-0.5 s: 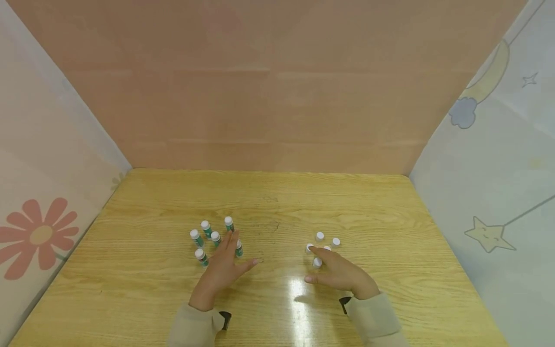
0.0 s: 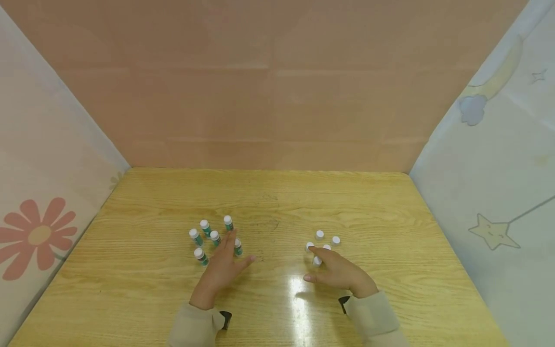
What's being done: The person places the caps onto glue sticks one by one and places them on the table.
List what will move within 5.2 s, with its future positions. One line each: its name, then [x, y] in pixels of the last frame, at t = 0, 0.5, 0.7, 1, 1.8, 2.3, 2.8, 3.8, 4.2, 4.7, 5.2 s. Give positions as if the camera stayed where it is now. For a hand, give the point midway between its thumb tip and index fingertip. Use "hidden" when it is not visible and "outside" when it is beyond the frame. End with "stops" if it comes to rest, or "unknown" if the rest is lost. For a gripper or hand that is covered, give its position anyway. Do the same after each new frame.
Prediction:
white glue stick cap: [317, 261] [317, 261] [317, 261] [317, 261] [317, 261] [314, 263] [312, 265] [310, 267] stops

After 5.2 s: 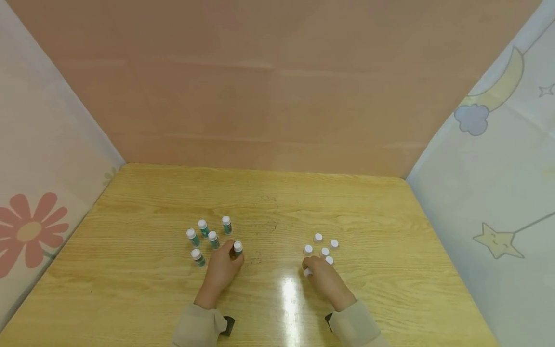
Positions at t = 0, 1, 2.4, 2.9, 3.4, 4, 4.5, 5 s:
teal glue stick: [237, 250] [246, 254] [250, 253] [253, 255] [255, 255] [256, 257] stops
white glue stick cap: [307, 272] [306, 269] [302, 259] [301, 259] [300, 258] [299, 259] stops
left hand: [244, 256] [254, 258] [257, 259] [259, 260] [261, 261] [263, 263] [264, 265] [266, 266]
right hand: [309, 277] [308, 274] [305, 266] [304, 265] [303, 265] [301, 266] stops

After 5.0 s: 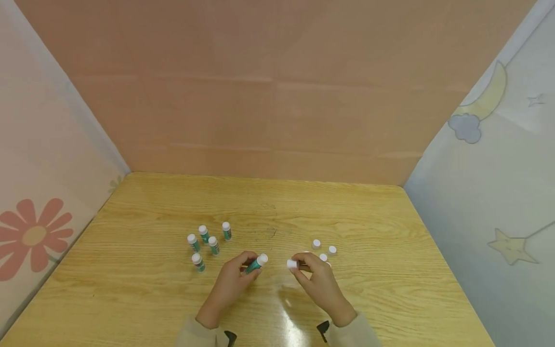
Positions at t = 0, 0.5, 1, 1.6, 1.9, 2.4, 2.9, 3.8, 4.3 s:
teal glue stick: [257, 264] [259, 265] [260, 266] [261, 267] [263, 268] [265, 270] [267, 271] [268, 274] [267, 276]
left hand: [264, 270] [267, 271] [268, 272] [270, 273] [271, 275] [273, 276] [276, 276] [279, 280] [278, 282]

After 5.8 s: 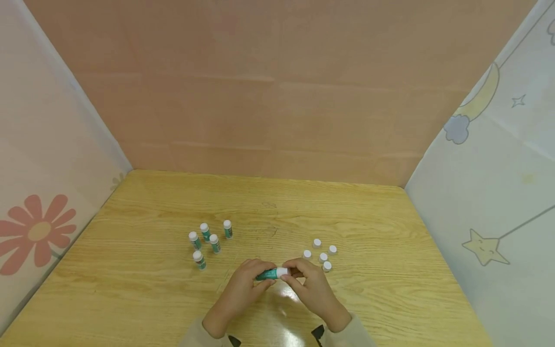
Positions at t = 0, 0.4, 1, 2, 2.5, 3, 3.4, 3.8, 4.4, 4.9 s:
teal glue stick: [269, 275] [269, 274] [268, 274] [270, 274] [269, 277] [268, 278] [266, 277] [263, 273] [257, 274] [253, 273]
white glue stick cap: [282, 272] [282, 272] [281, 272] [282, 271] [282, 271] [280, 272] [278, 271] [273, 267] [259, 267] [254, 268]
left hand: [280, 280] [279, 281] [279, 281] [281, 280] [281, 284] [281, 284] [278, 283] [273, 280] [263, 279] [260, 278]

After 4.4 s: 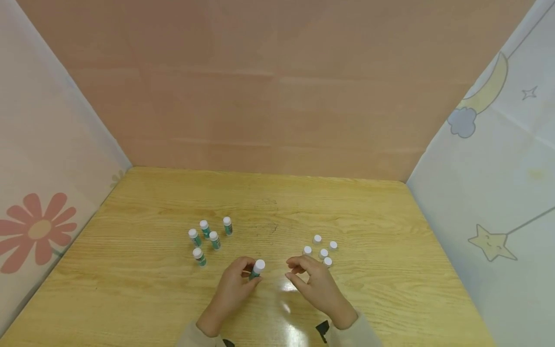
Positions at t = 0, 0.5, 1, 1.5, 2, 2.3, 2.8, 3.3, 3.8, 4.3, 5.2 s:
left hand: [263, 277] [260, 275] [264, 277] [266, 279] [268, 281] [268, 282] [268, 282] [268, 281] [262, 281] [257, 280] [248, 278]
right hand: [290, 273] [293, 275] [295, 275] [295, 275] [295, 275] [295, 276] [296, 278] [298, 278] [301, 276] [304, 274] [310, 272]

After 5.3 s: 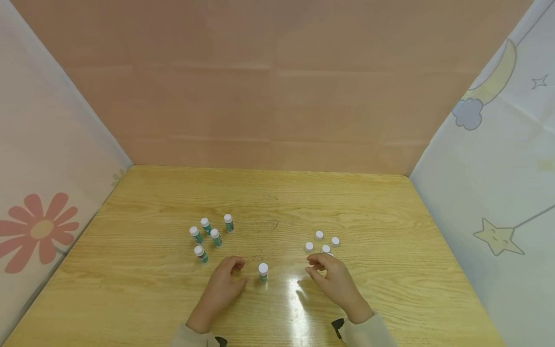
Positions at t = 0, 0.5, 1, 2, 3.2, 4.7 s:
left hand: [248, 276] [244, 275] [241, 274] [235, 274] [224, 271] [212, 270]
right hand: [312, 269] [314, 268] [316, 267] [321, 267] [331, 263] [335, 262]

